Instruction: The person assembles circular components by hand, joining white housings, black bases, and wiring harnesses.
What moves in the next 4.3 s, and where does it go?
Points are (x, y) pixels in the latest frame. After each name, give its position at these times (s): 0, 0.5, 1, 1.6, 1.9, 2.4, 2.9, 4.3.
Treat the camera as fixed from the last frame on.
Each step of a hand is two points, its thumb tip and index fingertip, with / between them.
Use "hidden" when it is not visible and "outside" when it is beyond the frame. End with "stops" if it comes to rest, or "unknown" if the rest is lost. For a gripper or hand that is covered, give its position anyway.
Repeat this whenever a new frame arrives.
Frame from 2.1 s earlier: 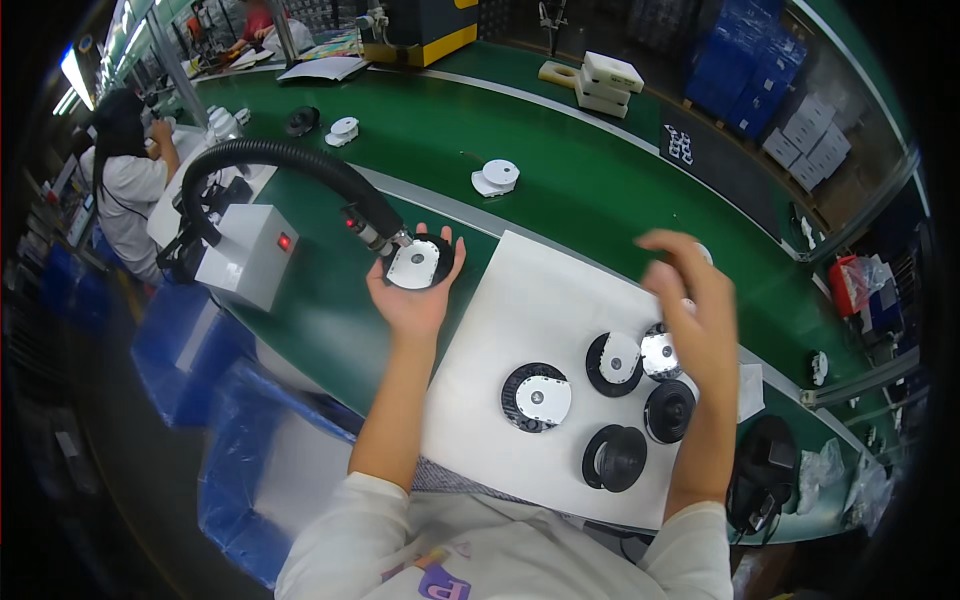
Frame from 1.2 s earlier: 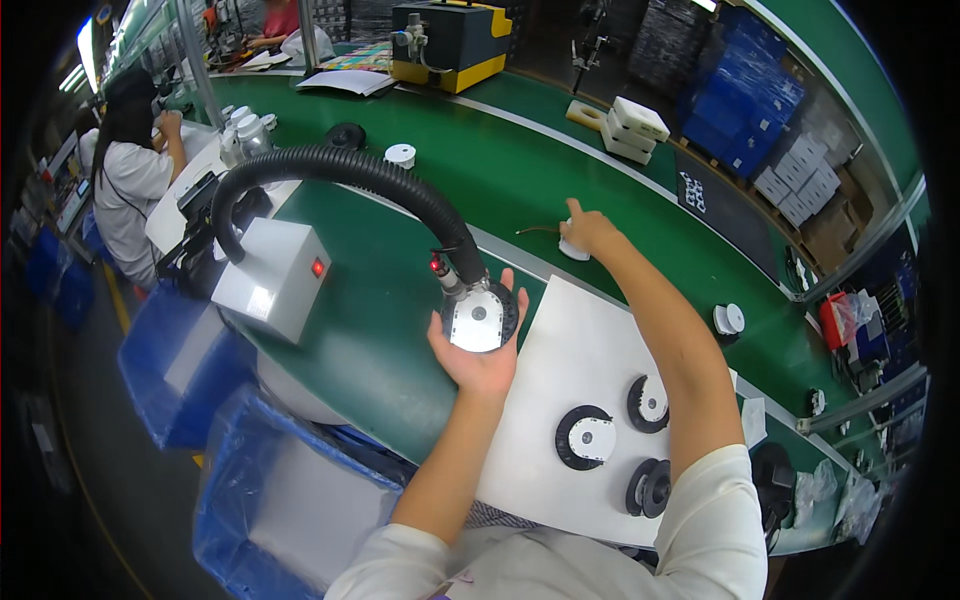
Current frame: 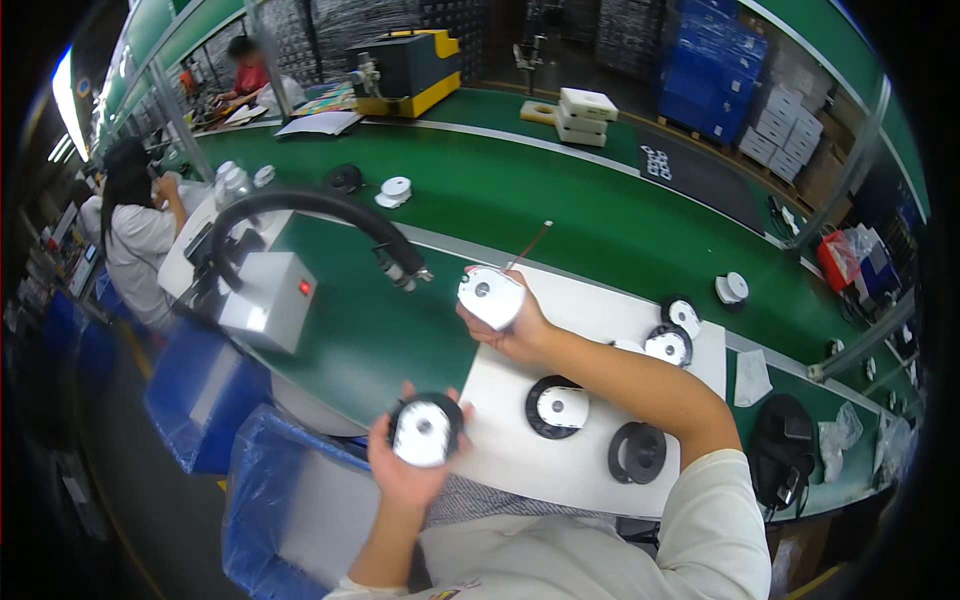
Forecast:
black round base with white plate: (425, 429) (528, 324) (666, 255) (687, 261) (688, 267) (706, 280) (704, 286) (698, 277)
white housing with wire: (490, 295) (711, 348) (792, 316) (766, 302) (769, 296) (723, 295) (721, 298) (719, 279)
left hand: (382, 416)/(406, 386) (481, 292)/(520, 268) (621, 216)/(658, 177) (648, 230)/(680, 196) (642, 223)/(687, 211) (709, 275)/(705, 238) (713, 293)/(705, 248) (721, 293)/(704, 217)
right hand: (495, 267)/(469, 282) (721, 305)/(678, 285) (795, 288)/(775, 273) (785, 284)/(758, 259) (800, 318)/(760, 272) (700, 328)/(708, 291) (701, 322)/(706, 288) (700, 302)/(725, 237)

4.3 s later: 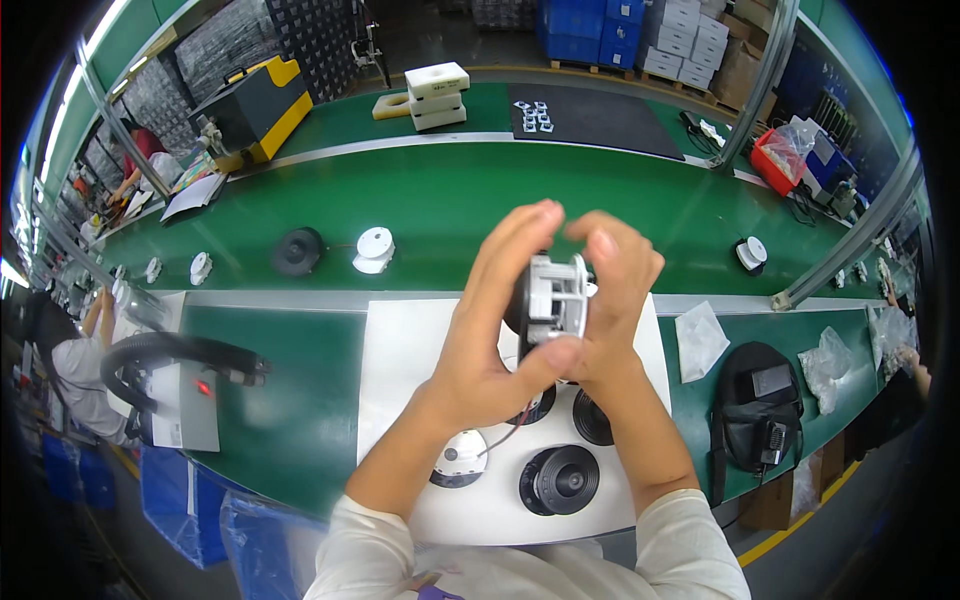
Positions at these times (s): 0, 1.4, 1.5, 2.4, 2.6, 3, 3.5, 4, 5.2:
black round base with white plate: (531, 304) (602, 303) stops
white housing with wire: (564, 300) (623, 293) stops
black round base with white plate: hidden (591, 292) (584, 282) (362, 394) (329, 384) (296, 404) (339, 549) (284, 375) (530, 312)
white housing with wire: (374, 249) hidden hidden (471, 257) (464, 238) (333, 324) (320, 372) (368, 362) (592, 342)
left hand: (563, 330)/(527, 206) (423, 281)/(434, 200) (434, 248)/(450, 188) (316, 377)/(343, 337) (308, 373)/(319, 343) (273, 402)/(282, 373) (302, 544)/(312, 519) (261, 375)/(276, 351) (468, 266)/(560, 225)
right hand: (539, 343)/(566, 228) (571, 295)/(576, 231) (570, 287)/(577, 223) (456, 235)/(472, 207) (465, 219)/(479, 180) (347, 274)/(336, 284) (334, 333)/(312, 343) (387, 292)/(346, 303) (571, 394)/(594, 304)

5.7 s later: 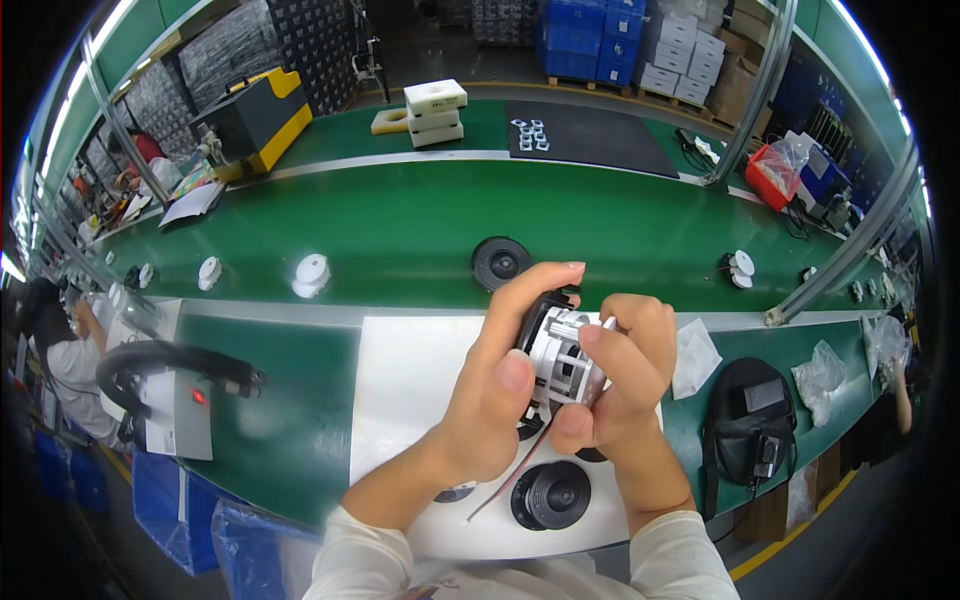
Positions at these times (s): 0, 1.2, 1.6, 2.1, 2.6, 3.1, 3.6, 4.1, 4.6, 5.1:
black round base with white plate: (537, 352) (548, 339) (555, 353) (545, 324) (637, 245) (700, 294) stops
white housing with wire: (569, 361) (572, 348) (579, 358) (577, 326) (648, 257) (711, 303) stops
black round base with white plate: (501, 262) (501, 262) (501, 262) (501, 262) (501, 262) (597, 265) (592, 322) (577, 458) (359, 434) (292, 381)
black round base with white plate: (317, 317) (317, 317) (317, 317) (317, 317) (317, 317) (604, 278) (599, 324) stops
white housing with wire: (310, 274) (310, 274) (310, 274) (310, 274) (310, 274) (310, 274) (310, 274) (310, 274) (473, 284) (389, 306)
left hand: (516, 356)/(569, 270) (526, 348)/(571, 277) (538, 371)/(584, 264) (572, 336)/(558, 241) (443, 298)/(446, 233) (360, 306)/(414, 262) (334, 297)/(391, 248) (471, 293)/(521, 282) (307, 418)/(339, 383) (267, 377)/(277, 355)
right hand: (540, 411)/(568, 333) (552, 383)/(545, 285) (579, 404)/(550, 298) (567, 355)/(588, 259) (649, 242)/(662, 202) (603, 274)/(607, 218) (624, 343)/(603, 282) (630, 320)/(622, 229) (461, 251)/(479, 224) (407, 259)/(389, 256)

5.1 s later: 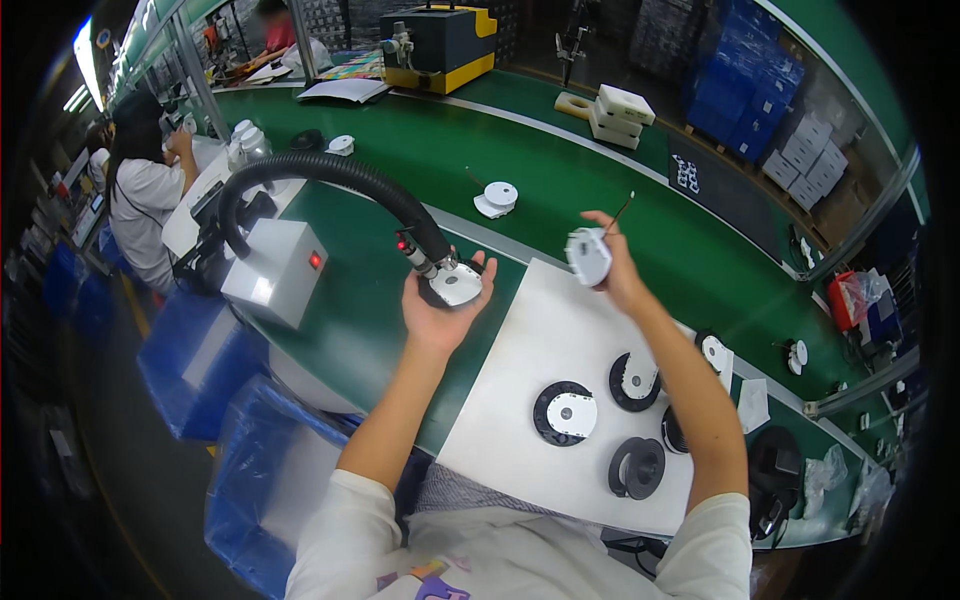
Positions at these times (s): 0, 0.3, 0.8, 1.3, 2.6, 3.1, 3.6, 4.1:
black round base with white plate: (451, 282) (429, 396) (383, 457) (474, 300) (784, 299) (782, 304) (786, 304) (780, 310)
white housing with wire: (588, 256) (475, 274) (467, 278) (664, 380) (776, 324) (772, 328) (771, 332) (766, 337)
left hand: (423, 268)/(451, 252) (388, 373)/(424, 346) (339, 437)/(375, 412) (443, 278)/(483, 269) (749, 295)/(758, 284) (756, 311)/(759, 288) (761, 312)/(760, 290) (759, 322)/(756, 299)
right hand: (607, 227)/(585, 217) (498, 249)/(476, 251) (481, 259)/(461, 262) (665, 327)/(642, 297) (732, 351)/(753, 319) (733, 362)/(749, 326) (724, 362)/(755, 322) (733, 367)/(750, 333)

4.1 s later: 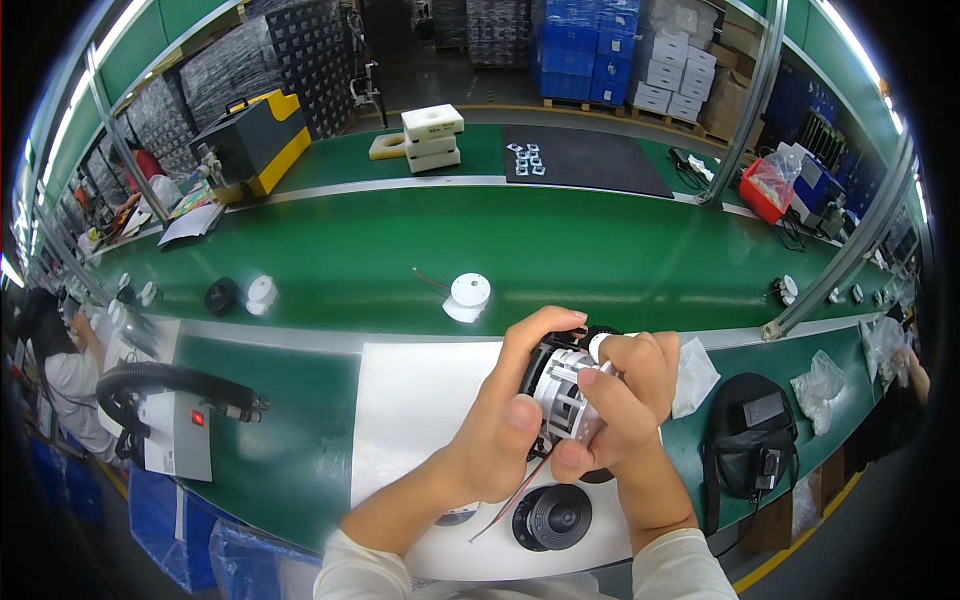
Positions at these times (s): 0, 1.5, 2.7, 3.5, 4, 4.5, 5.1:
black round base with white plate: (543, 382) (554, 384) (556, 327) (698, 304) stops
white housing with wire: (570, 399) (582, 382) (585, 331) (709, 300) stops
black round base with white plate: (510, 431) (510, 431) (510, 431) (510, 431) (507, 427) (363, 390) (306, 395)
white housing with wire: (466, 295) (466, 295) hidden (603, 301) (611, 316) (577, 347) (590, 370)
left hand: (519, 407)/(572, 320) (510, 416)/(574, 288) (555, 408)/(517, 274) (505, 352)/(508, 324) (514, 405)/(517, 376) (365, 429)/(363, 363) (277, 395)/(282, 370)
right hand: (547, 440)/(569, 378) (589, 420)/(599, 325) (584, 355)/(610, 276) (583, 281)/(591, 256) (666, 272)/(625, 218) (693, 312)/(657, 246) (615, 323)/(578, 255)

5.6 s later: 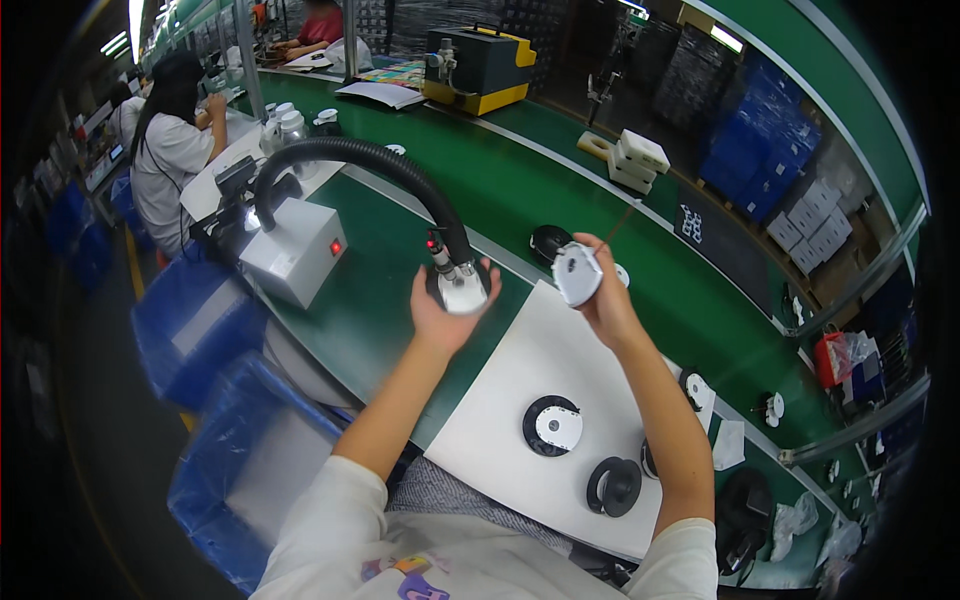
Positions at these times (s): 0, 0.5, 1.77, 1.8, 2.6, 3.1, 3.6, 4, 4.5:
black round base with white plate: (461, 285) (376, 446) (712, 333) (718, 334) (712, 332) (719, 339) (724, 350) (713, 344) (731, 350)
white housing with wire: (576, 273) (500, 304) (795, 414) (793, 412) (765, 383) (731, 365) (727, 368) (726, 354) (745, 357)
left hand: (431, 270)/(459, 254) (332, 419)/(364, 396) (682, 274)/(725, 283) (690, 276)/(733, 287) (685, 264)/(736, 283) (723, 309)/(735, 311) (736, 339)/(742, 326) (728, 336)/(728, 322) (751, 356)/(741, 317)
right hand: (600, 246)/(575, 240) (505, 281)/(484, 276) (826, 417)/(809, 371) (825, 420)/(806, 369) (800, 373)/(774, 338) (710, 386)/(737, 351) (710, 386)/(731, 356) (712, 373)/(732, 331) (731, 387)/(759, 319)

